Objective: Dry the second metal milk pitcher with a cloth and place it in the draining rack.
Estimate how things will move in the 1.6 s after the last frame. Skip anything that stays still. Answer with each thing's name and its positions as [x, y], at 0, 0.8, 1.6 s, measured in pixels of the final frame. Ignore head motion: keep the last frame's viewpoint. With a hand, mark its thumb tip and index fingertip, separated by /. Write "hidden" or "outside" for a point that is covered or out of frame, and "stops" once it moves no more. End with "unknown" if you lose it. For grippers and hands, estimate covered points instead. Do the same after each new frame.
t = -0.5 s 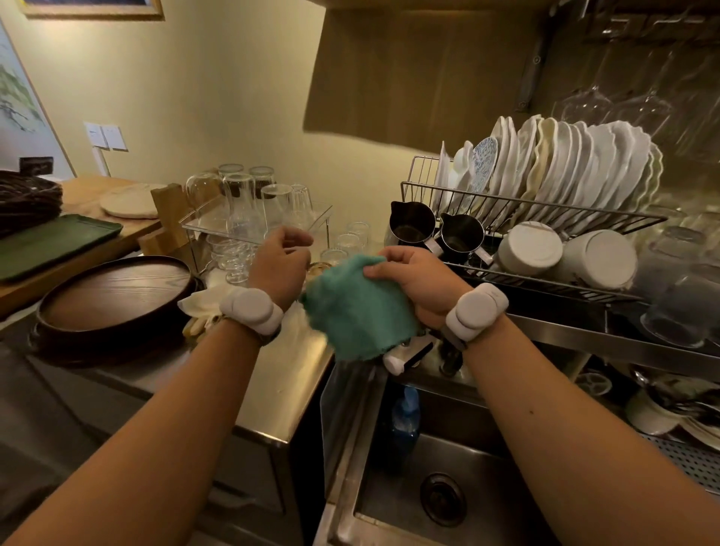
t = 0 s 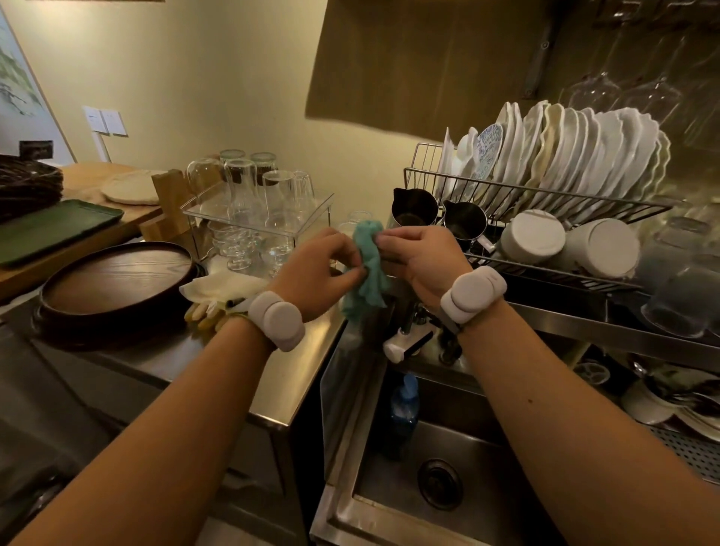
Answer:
teal cloth: [367, 274] [351, 322] [342, 358]
left hand: [363, 270]/[357, 264] [305, 271]/[312, 251] [359, 310]/[353, 297]
right hand: [377, 241]/[370, 241] [403, 276]/[388, 267] [357, 322]/[353, 319]

